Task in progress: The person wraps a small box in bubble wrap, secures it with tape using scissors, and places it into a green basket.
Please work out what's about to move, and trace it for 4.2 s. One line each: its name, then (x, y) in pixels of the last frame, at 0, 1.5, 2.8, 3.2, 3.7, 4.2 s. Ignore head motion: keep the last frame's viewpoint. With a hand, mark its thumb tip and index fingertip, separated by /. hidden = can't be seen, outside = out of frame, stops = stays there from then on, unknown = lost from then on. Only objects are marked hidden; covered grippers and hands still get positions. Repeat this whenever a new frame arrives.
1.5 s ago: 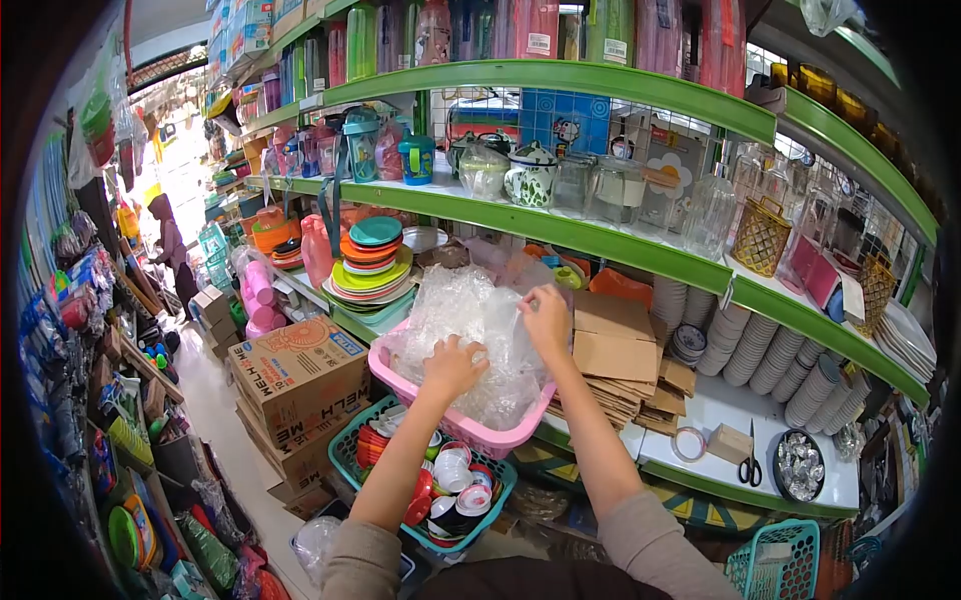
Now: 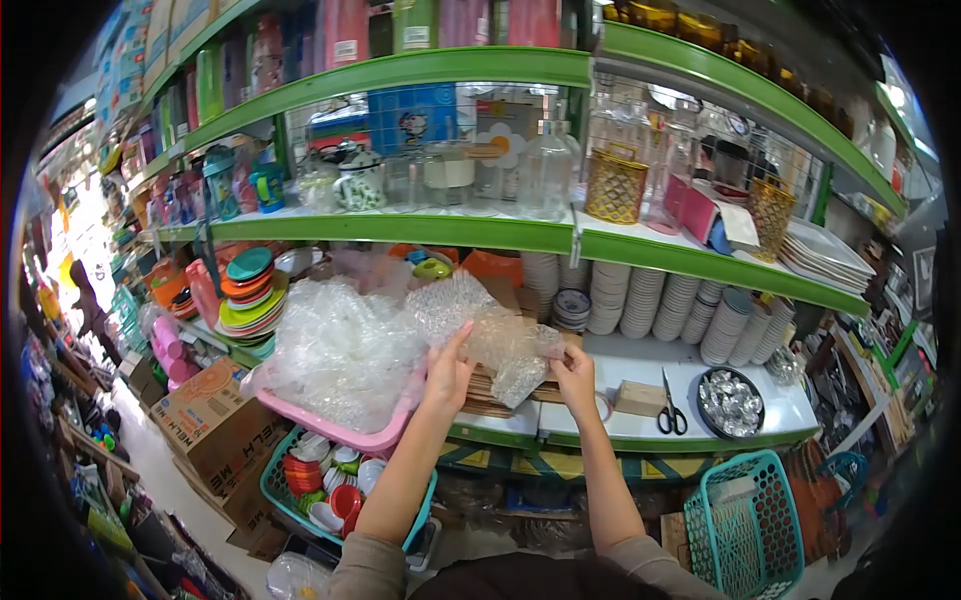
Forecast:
clear bubble wrap sheet: (488, 337) (644, 388) (636, 383) (637, 379) stops
left hand: (468, 328)/(465, 316) (659, 351)/(649, 343) (635, 347)/(614, 329) (647, 374)/(629, 338) (638, 422)/(650, 390) (622, 385)/(626, 390)
right hand: (550, 359)/(545, 347) (656, 387)/(667, 371) (667, 364)/(671, 349) (661, 367)/(665, 353) (671, 379)/(668, 375) (643, 411)/(646, 387)

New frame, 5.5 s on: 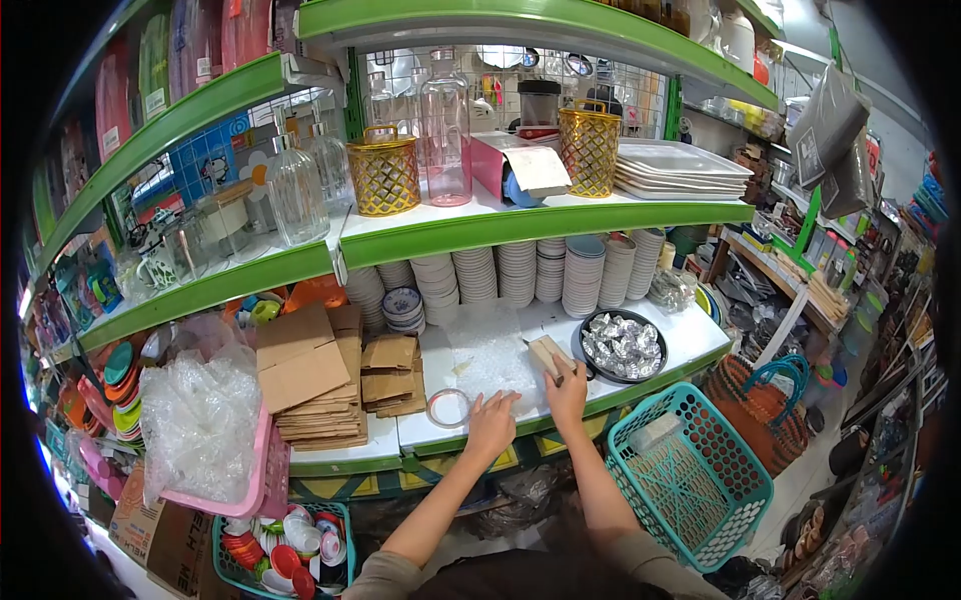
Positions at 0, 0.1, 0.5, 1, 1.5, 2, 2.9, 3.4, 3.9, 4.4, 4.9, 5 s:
small cardboard box: (551, 357) (556, 349) (499, 365) (499, 382) (498, 385) stops
left hand: (507, 416)/(516, 396) (510, 422)/(519, 405) (511, 434)/(523, 416) (503, 440)/(521, 424) (500, 441)/(520, 428) (500, 403)/(518, 391) (487, 353)/(474, 352) (506, 410)/(511, 380) (508, 409)/(507, 379) stops
right hand: (547, 376)/(556, 356) (548, 367)/(560, 347) (508, 384)/(503, 358) (509, 397)/(500, 371) (508, 400)/(499, 375) (521, 378)/(504, 379) (511, 391)/(510, 383) (513, 386)/(507, 374) (521, 373)/(515, 358) (509, 372)/(510, 358) (508, 386)/(515, 375) (507, 393)/(516, 378)

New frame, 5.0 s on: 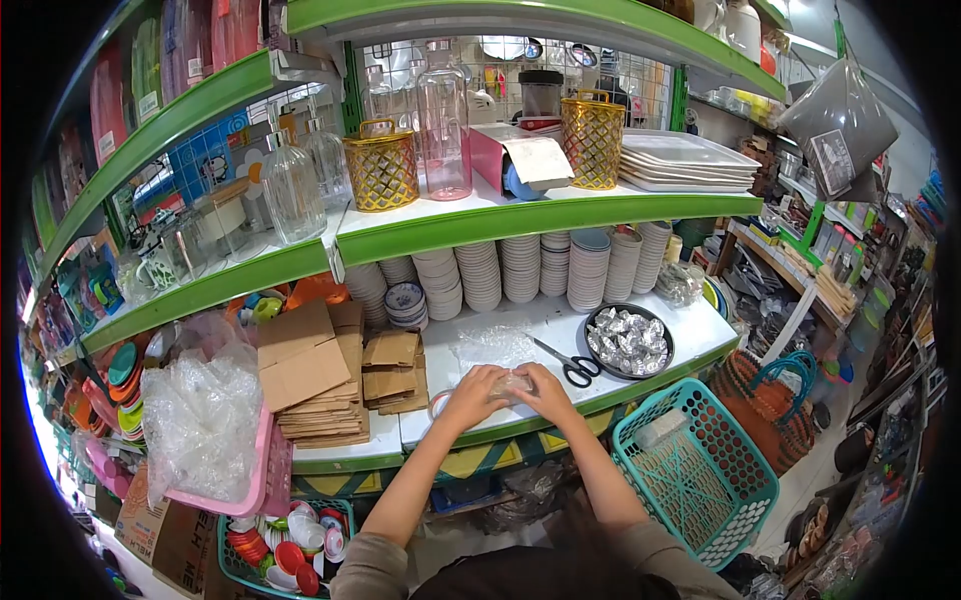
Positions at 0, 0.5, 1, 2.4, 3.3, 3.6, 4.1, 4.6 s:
left hand: (508, 404)/(506, 372) (503, 404)/(497, 375) (495, 380)/(487, 367) (501, 386)/(490, 372) (500, 375)/(491, 362) (500, 390)/(493, 365) (491, 375)/(478, 373) (496, 377)/(483, 370)
right hand: (510, 390)/(519, 374) (510, 399)/(518, 374) (508, 376)/(515, 364) (510, 381)/(521, 369) (512, 366)/(523, 361) (514, 383)/(521, 363) (512, 369)/(525, 369) (514, 370)/(525, 368)

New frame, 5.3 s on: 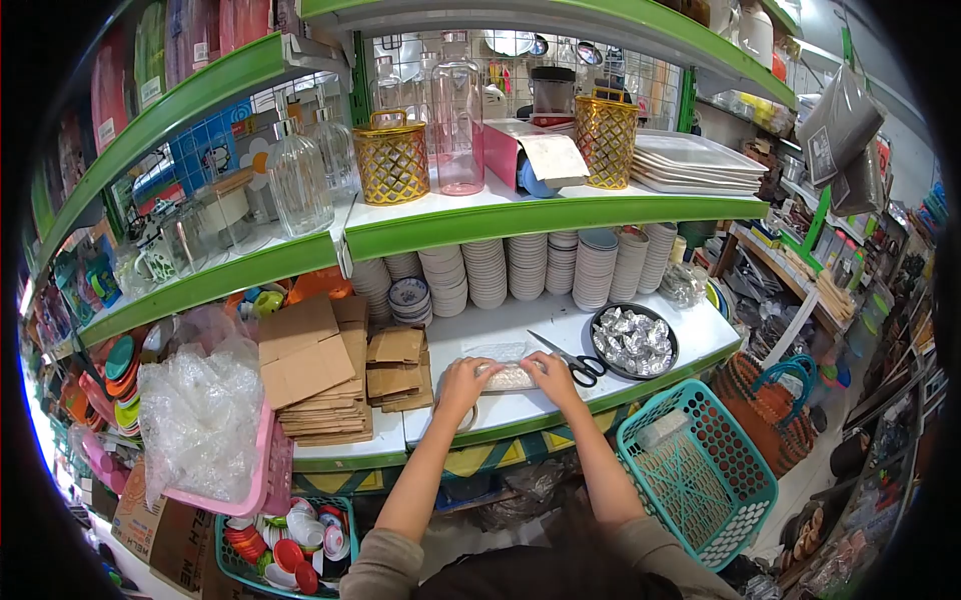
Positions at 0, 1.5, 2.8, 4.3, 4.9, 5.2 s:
clear bubble wrap sheet: (505, 369) (508, 372) (507, 358) (693, 426) (678, 442) (678, 436)
small cardboard box: (508, 378) (508, 373) (507, 358) (695, 424) (679, 441) (678, 436)
left hand: (500, 370)/(490, 366) (502, 366)/(486, 365) (521, 370)/(500, 364) (684, 425)/(686, 417) (674, 451)/(661, 441) (679, 448)/(660, 441)
right hand: (519, 366)/(526, 362) (517, 363)/(527, 364) (530, 365)/(533, 366) (695, 434)/(691, 426) (681, 443)/(676, 447) (679, 439)/(675, 441)

